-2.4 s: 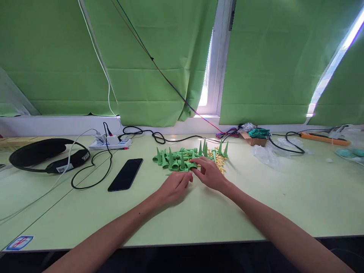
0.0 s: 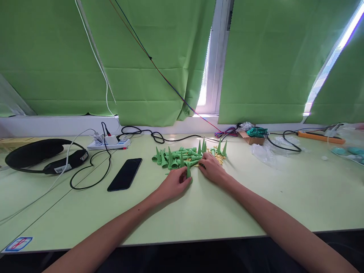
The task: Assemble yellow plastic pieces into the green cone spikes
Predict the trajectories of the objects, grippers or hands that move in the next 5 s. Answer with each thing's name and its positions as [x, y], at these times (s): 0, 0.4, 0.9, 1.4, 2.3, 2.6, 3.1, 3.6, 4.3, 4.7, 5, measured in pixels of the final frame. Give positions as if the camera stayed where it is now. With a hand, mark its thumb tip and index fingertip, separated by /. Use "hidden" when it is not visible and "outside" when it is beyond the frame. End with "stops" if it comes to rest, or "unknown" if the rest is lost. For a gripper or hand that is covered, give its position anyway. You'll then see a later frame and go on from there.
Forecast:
small yellow plastic piece: hidden hidden [196, 163] [193, 163] [192, 164] [193, 163] [194, 162] [194, 164] [194, 166] stops
left hand: [191, 178]/[186, 181] [192, 178]/[185, 182] [192, 179]/[186, 183] [193, 179]/[185, 182] [191, 174]/[192, 175] stops

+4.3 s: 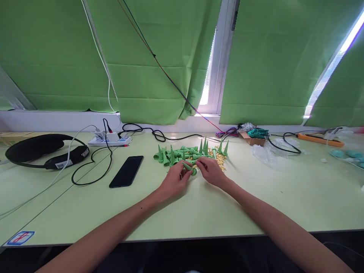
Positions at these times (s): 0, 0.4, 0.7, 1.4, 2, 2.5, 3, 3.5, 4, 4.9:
small yellow plastic piece: [196, 165] [195, 166] [194, 167] [195, 169] [195, 170] [194, 171] [194, 172] [192, 172] [192, 171] [190, 169]
left hand: [193, 171]/[193, 169] [193, 171]/[193, 170] [192, 173]/[192, 171] [193, 175]/[194, 174] [193, 176]/[194, 178] [193, 175]/[192, 178] [192, 177]/[194, 180] [191, 175]/[191, 178] [191, 176]/[191, 179] [190, 172]/[191, 172]
right hand: [197, 162]/[200, 169] [197, 162]/[203, 170] [196, 163]/[203, 171] [195, 163]/[203, 171] [194, 165]/[203, 174] [193, 166]/[201, 174] [194, 168]/[202, 178] [193, 168]/[198, 174] stops

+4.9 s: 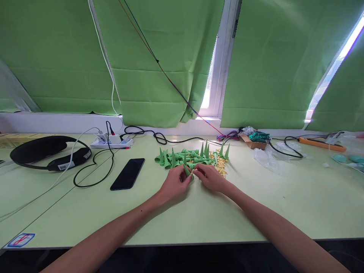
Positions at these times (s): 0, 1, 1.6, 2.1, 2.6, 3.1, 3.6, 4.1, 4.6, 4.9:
left hand: [192, 176]/[192, 175] [193, 177]/[192, 180] [192, 175]/[191, 177] [193, 176]/[190, 178] [193, 176]/[189, 180] [193, 176]/[189, 180] [194, 177]/[192, 178] [193, 176]/[191, 177] [193, 177]/[189, 182] [193, 178]/[189, 183]

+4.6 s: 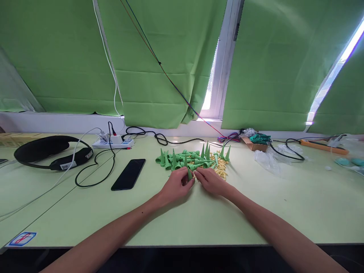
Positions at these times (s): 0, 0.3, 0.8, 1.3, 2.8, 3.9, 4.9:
right hand: [195, 173]/[203, 179] [195, 173]/[204, 180] [195, 172]/[203, 179] [195, 171]/[204, 180] [196, 174]/[198, 179] [194, 174]/[193, 174] [193, 174]/[194, 176]

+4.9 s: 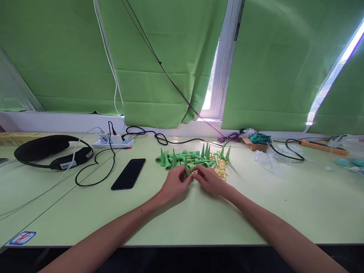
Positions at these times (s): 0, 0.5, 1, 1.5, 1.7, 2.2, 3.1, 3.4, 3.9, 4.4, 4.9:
left hand: [193, 175]/[191, 176] [193, 175]/[191, 178] [194, 178]/[192, 182] [194, 177]/[193, 180] [194, 179]/[189, 184] [194, 177]/[192, 181] [194, 178]/[190, 183] [193, 176]/[191, 180] stops
right hand: [193, 174]/[193, 176] [194, 173]/[199, 180] [194, 172]/[204, 182] [195, 172]/[203, 180] [195, 172]/[204, 181] [195, 172]/[202, 180] [195, 172]/[204, 181] [195, 172]/[200, 178] [195, 173]/[202, 179] stops

